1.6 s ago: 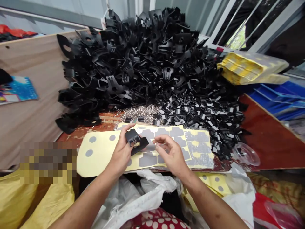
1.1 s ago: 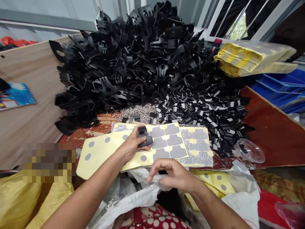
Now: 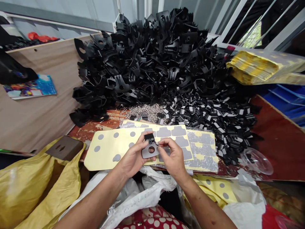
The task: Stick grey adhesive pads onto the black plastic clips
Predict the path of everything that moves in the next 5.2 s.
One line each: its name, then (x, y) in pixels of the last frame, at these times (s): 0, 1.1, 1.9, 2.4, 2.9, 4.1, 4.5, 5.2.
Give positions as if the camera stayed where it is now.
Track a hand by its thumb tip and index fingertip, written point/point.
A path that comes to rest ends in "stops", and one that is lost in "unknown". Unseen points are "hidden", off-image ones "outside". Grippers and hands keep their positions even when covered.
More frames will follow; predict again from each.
black plastic clip: hidden hidden (134, 137) (142, 142) (141, 146) hidden hidden hidden
black plastic clip: hidden hidden (147, 115) (147, 115) (147, 115) (145, 115) (146, 116) (130, 132)
grey adhesive pad: (149, 142) (149, 142) (147, 143) (147, 150) (142, 152) hidden hidden hidden
left hand: (150, 141)/(152, 133) (131, 150)/(133, 141) (138, 137)/(134, 128) (137, 134)/(141, 130) (135, 137)/(144, 133) (120, 193)/(137, 170) (130, 151)/(133, 143) (134, 132)/(130, 127)
right hand: (161, 147)/(159, 145) (166, 104)/(164, 107) (160, 149)/(152, 147) (159, 147)/(158, 142) (154, 148)/(152, 144) (156, 118)/(147, 114) (155, 118)/(146, 111) (157, 137)/(153, 135)

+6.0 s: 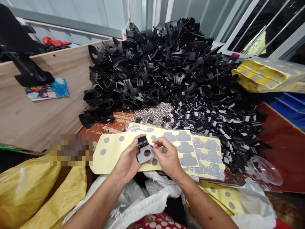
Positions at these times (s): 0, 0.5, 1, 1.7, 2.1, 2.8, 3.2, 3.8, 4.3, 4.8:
black plastic clip: hidden hidden hidden hidden hidden (168, 143) (161, 139) (159, 144) (160, 148) (158, 149)
grey adhesive pad: (172, 162) (172, 162) (172, 162) (172, 162) (172, 162) (172, 162) (159, 158) (167, 154) (161, 156) (160, 160)
left hand: (141, 138)/(146, 136) (139, 139)/(144, 137) (148, 149)/(142, 139) (123, 192)/(138, 172) (128, 180)/(135, 172) (170, 142)/(166, 131) (165, 141)/(162, 131) (161, 139)/(161, 134) (159, 142)/(162, 138) (164, 151)/(158, 141)
right hand: (156, 148)/(154, 143) (155, 149)/(154, 144) (153, 152)/(150, 147) (158, 115)/(155, 116) (148, 103)/(144, 105) (182, 164)/(176, 164) (167, 162)/(163, 163) (175, 151)/(177, 150) (170, 152)/(171, 152) (167, 157)/(169, 151)

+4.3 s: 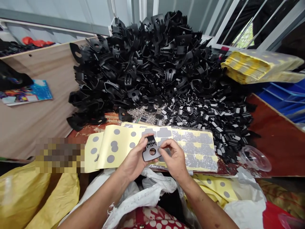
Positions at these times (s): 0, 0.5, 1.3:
left hand: (149, 139)/(153, 135) (155, 148)/(149, 138) (122, 189)/(137, 177)
right hand: (161, 149)/(162, 148) (159, 154)/(160, 147) (133, 118)/(123, 116)

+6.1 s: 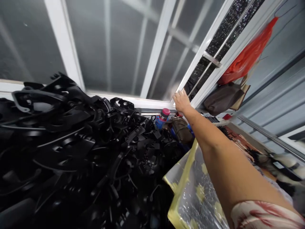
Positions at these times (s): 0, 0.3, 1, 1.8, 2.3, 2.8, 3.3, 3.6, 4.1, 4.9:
white-framed sliding window pane: (138, 48) (160, 84) stops
right hand: (174, 100)/(171, 97) (178, 123)/(173, 120) unknown

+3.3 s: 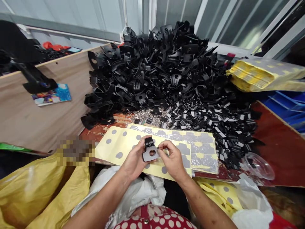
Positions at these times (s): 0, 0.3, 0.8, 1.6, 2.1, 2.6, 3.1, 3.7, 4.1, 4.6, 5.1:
black plastic clip: hidden hidden hidden (164, 120) (149, 141) (154, 140) (155, 146) (151, 146) (149, 146) (139, 172) hidden
grey adhesive pad: (161, 146) (161, 146) (161, 146) (161, 146) (168, 145) (172, 144) (166, 151) (152, 152) (151, 155) hidden hidden
left hand: (145, 139)/(151, 137) (144, 139)/(149, 137) (153, 150)/(146, 140) (124, 191)/(135, 173) (148, 144)/(143, 133) (157, 139)/(153, 132) (154, 138)/(156, 134) (147, 139)/(152, 136) (155, 149)/(149, 138) (144, 173)/(146, 160) (141, 175)/(153, 168)
right hand: (160, 150)/(159, 149) (159, 150)/(158, 149) (156, 153)/(154, 147) (162, 121)/(159, 120) (157, 139)/(153, 139) (179, 154)/(173, 150) (170, 149)/(171, 144) (162, 148)/(161, 146) (160, 151)/(158, 148) (155, 161)/(154, 149) (166, 109)/(163, 111)

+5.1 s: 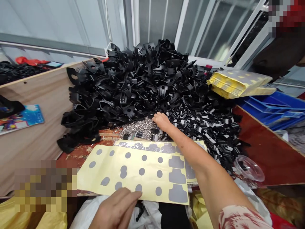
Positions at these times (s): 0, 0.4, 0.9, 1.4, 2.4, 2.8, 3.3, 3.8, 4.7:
black plastic clip: hidden (174, 141) (160, 167) (156, 154) (151, 167) (149, 165) hidden hidden hidden
grey adhesive pad: (178, 193) (178, 193) (164, 184) (153, 176) (152, 176) (152, 180) hidden hidden hidden
grey adhesive pad: (177, 177) (177, 177) (177, 177) (177, 177) (177, 177) (177, 177) (177, 177) (177, 177) (153, 162)
yellow backing sheet of grey pads: (133, 172) (128, 171) (122, 166) stops
left hand: (130, 206)/(144, 195) (155, 174)/(161, 161) (155, 175)/(154, 149) (160, 156)/(156, 145) (147, 158)/(153, 153) (155, 170)/(150, 156) (124, 214)/(140, 199) unknown
right hand: (156, 120)/(153, 122) (174, 146)/(168, 137) (166, 165)/(169, 162) (163, 176)/(157, 180) (163, 169)/(162, 168) (160, 172)/(158, 170) (157, 156)/(158, 157) (140, 118)/(137, 120) (160, 166)/(157, 167)

